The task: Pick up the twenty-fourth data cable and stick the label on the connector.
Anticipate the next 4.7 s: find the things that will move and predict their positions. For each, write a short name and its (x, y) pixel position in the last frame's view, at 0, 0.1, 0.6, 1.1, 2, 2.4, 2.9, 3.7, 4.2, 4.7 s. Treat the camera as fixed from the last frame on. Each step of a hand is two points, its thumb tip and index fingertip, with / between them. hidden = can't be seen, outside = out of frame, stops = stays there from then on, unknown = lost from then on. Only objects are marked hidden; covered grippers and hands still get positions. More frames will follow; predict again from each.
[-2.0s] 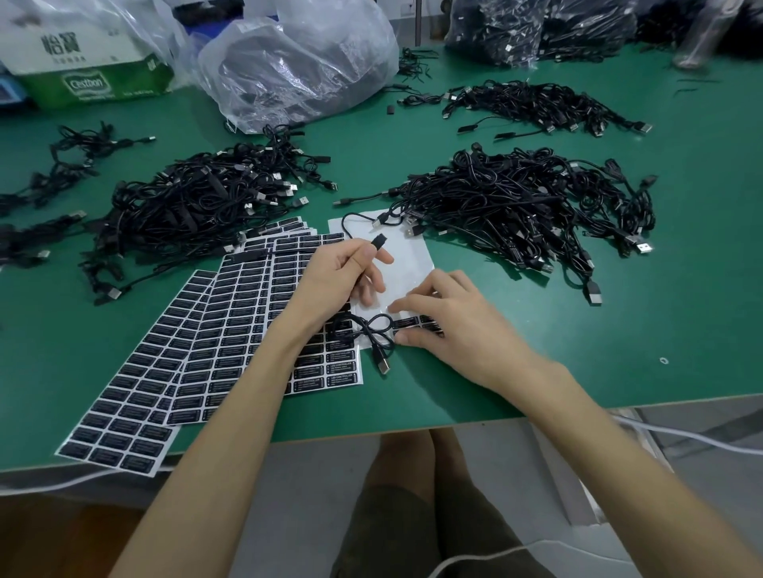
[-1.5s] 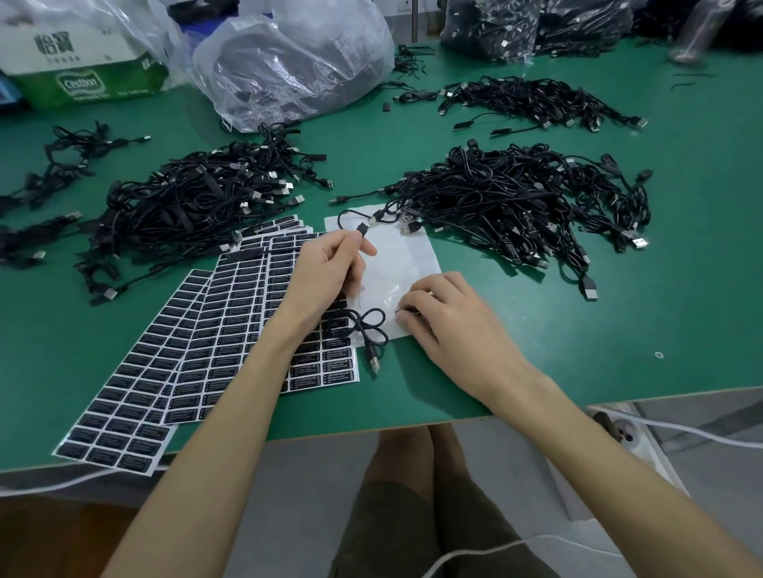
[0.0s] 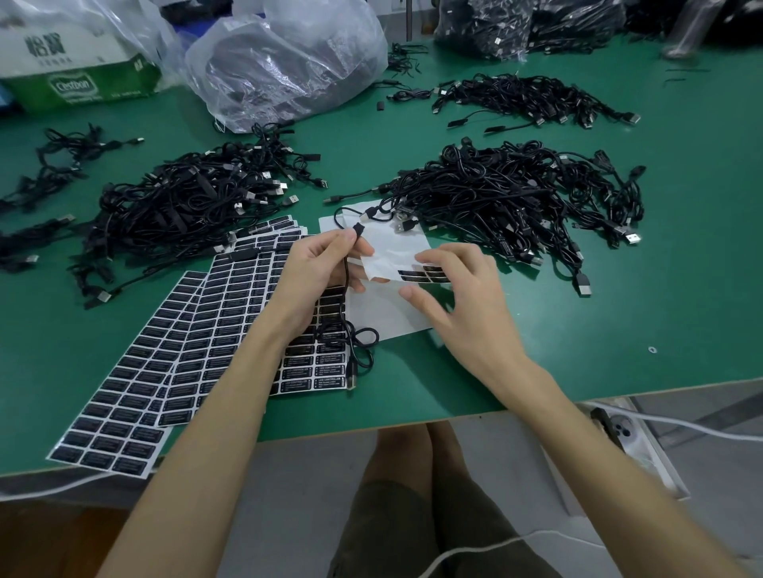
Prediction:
small black label: (411, 274) (411, 274) (411, 274) (411, 274) (409, 285) (408, 290) hidden hidden hidden hidden
left hand: (352, 233)/(370, 256) (354, 235)/(371, 258) (357, 234)/(373, 257) (370, 237)/(391, 258) (373, 245)/(387, 272) (380, 249)/(392, 279) (381, 252)/(391, 283) stops
right hand: (405, 286)/(419, 263) (413, 277)/(422, 255) (425, 278)/(426, 259) (415, 281)/(415, 269) (405, 294)/(403, 282) (398, 297)/(411, 294) (399, 293)/(411, 296) (397, 289)/(411, 298) (402, 290)/(410, 300) (407, 285)/(411, 296)

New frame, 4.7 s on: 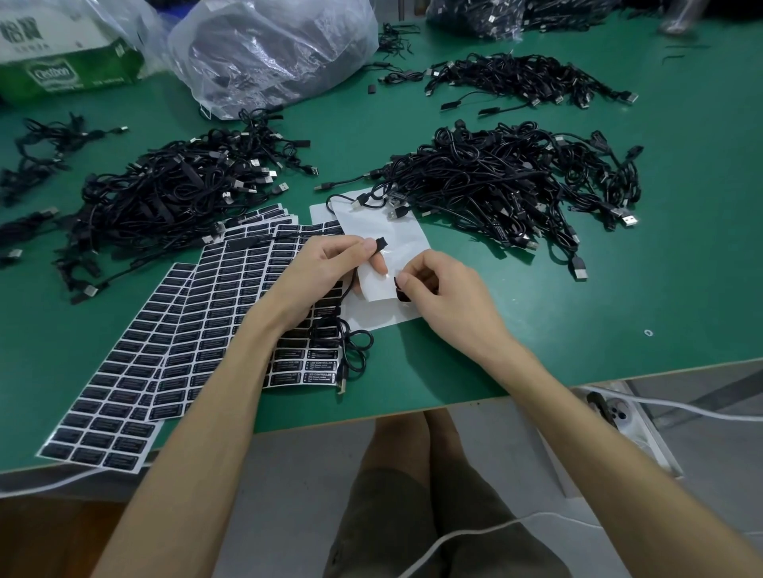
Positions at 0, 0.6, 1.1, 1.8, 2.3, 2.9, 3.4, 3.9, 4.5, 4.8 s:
small black label: hidden hidden hidden hidden hidden hidden hidden (406, 288) (420, 277) (423, 266)
left hand: (374, 241)/(384, 272) (375, 241)/(384, 270) (373, 239)/(382, 270) (374, 241)/(384, 272) (375, 243)/(383, 274) (374, 244)/(384, 274) (377, 245)/(383, 275) (374, 239)/(382, 272) (375, 240)/(381, 274) (350, 219)/(365, 245)
right hand: (400, 273)/(405, 284) (394, 277)/(403, 287) (400, 279)/(402, 287) (394, 278)/(400, 287) (398, 276)/(402, 288) (398, 275)/(403, 287) (398, 277)/(402, 286) (409, 275)/(408, 285) (431, 261)/(424, 267) (439, 270)/(420, 254)

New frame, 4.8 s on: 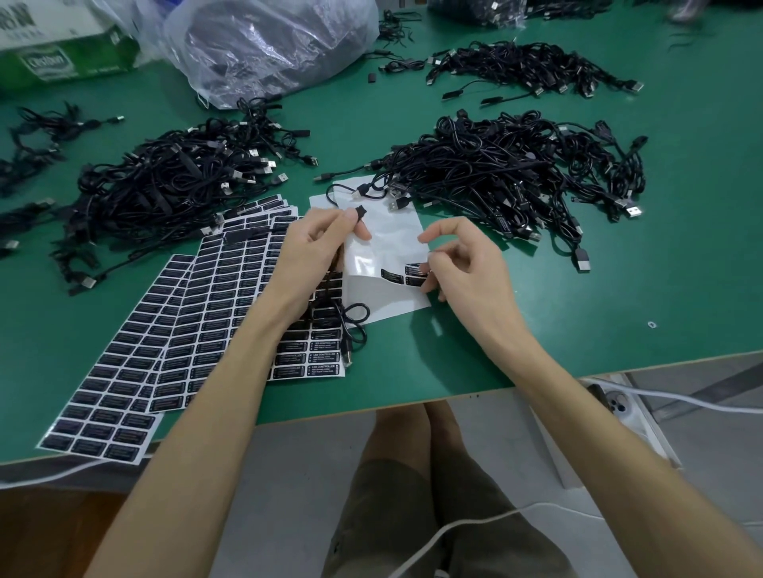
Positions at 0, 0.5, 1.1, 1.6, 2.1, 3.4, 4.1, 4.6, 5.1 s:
small black label: (424, 257) (409, 248) (404, 260) (403, 261) (417, 243) (403, 240) (399, 244) (395, 246) (395, 249)
left hand: (351, 209)/(366, 236) (361, 215)/(377, 240) (384, 243)/(394, 259) (375, 244)/(394, 250) (381, 250)/(392, 248) (389, 254)/(397, 241) (388, 254)/(388, 251) (382, 253)/(401, 249) (384, 257)/(400, 257)
right hand: (441, 262)/(422, 245) (419, 262)/(410, 243) (417, 255)/(411, 251) (415, 258)/(410, 251) (426, 253)/(421, 238) (416, 245)/(410, 236) (414, 241)/(416, 239) (412, 245)/(411, 239) (410, 247)/(409, 241)

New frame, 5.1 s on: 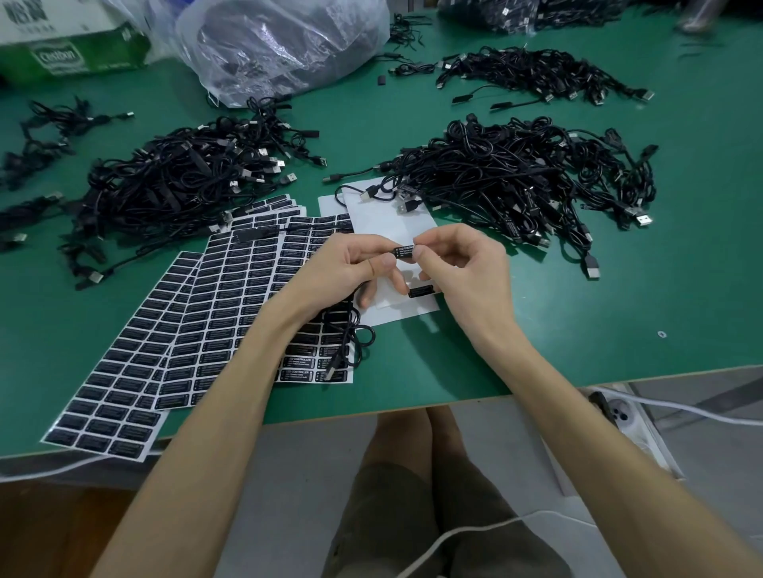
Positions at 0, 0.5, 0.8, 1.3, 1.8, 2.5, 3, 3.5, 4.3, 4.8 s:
left hand: (392, 259)/(408, 260) (394, 260)/(406, 263) (394, 262)/(407, 266) (393, 260)/(401, 273) (391, 259)/(392, 275) (394, 254)/(396, 275) (395, 260)/(396, 276) (402, 258)/(397, 277) (398, 253)/(399, 272) (387, 247)/(402, 261)
right hand: (419, 250)/(418, 244) (420, 251)/(418, 245) (417, 252)/(416, 249) (411, 255)/(409, 253) (417, 249)/(415, 250) (415, 255)/(414, 253) (414, 260)/(411, 256) (412, 262)/(411, 259) (413, 261)/(409, 257) (424, 257)/(415, 250)

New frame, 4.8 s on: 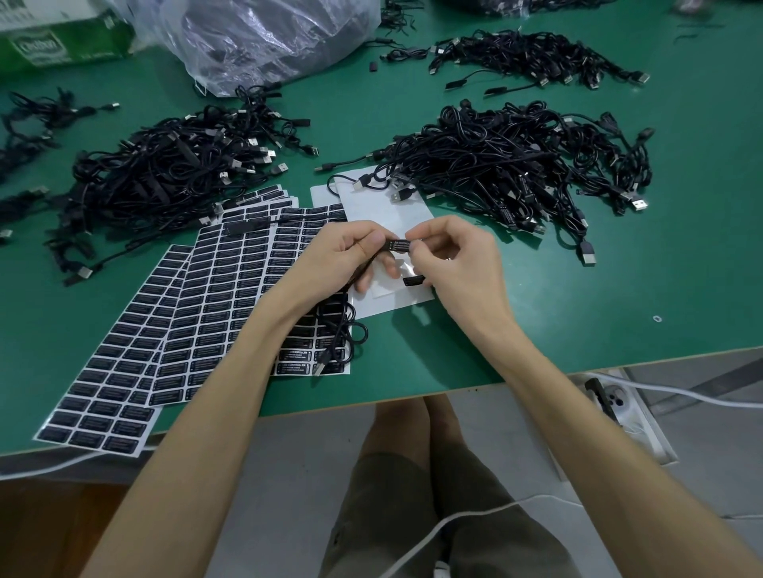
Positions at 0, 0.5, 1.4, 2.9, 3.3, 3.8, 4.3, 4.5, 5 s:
left hand: (381, 236)/(396, 250) (384, 237)/(402, 249) (381, 237)/(401, 249) (392, 246)/(401, 253) (392, 243)/(398, 258) (391, 247)/(393, 263) (393, 245)/(391, 263) (390, 236)/(388, 255) (396, 237)/(392, 256)

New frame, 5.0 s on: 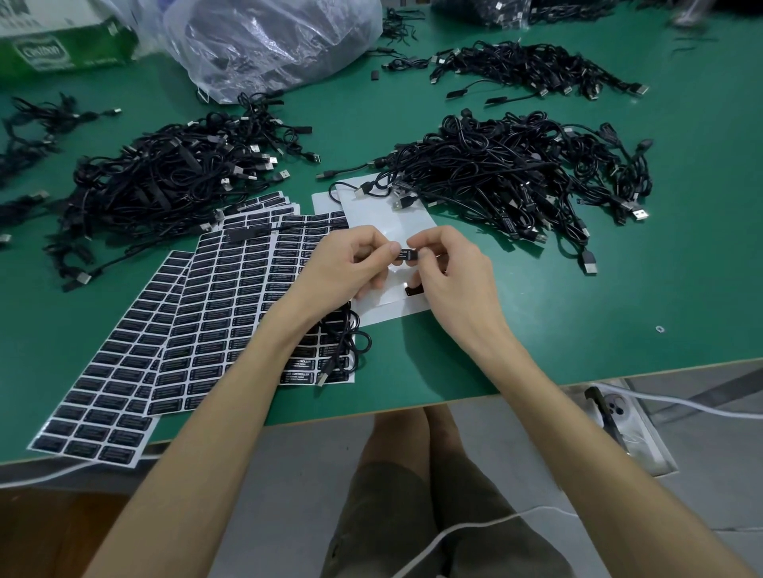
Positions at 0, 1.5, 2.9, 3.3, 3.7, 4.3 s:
black USB data cable: (343, 329) (341, 332) (337, 335) stops
small black label: (408, 254) (402, 260) (397, 260) (399, 260) (393, 256) (392, 257)
left hand: (398, 245)/(393, 264) (393, 263)/(395, 263) (388, 255)/(398, 258) (398, 257)/(392, 266) (402, 268)/(396, 254) (404, 269)/(396, 261)
right hand: (430, 250)/(412, 246) (412, 257)/(401, 254) (413, 261)/(405, 250) (404, 260)/(399, 254) (415, 256)/(408, 252) (415, 260)/(409, 255)

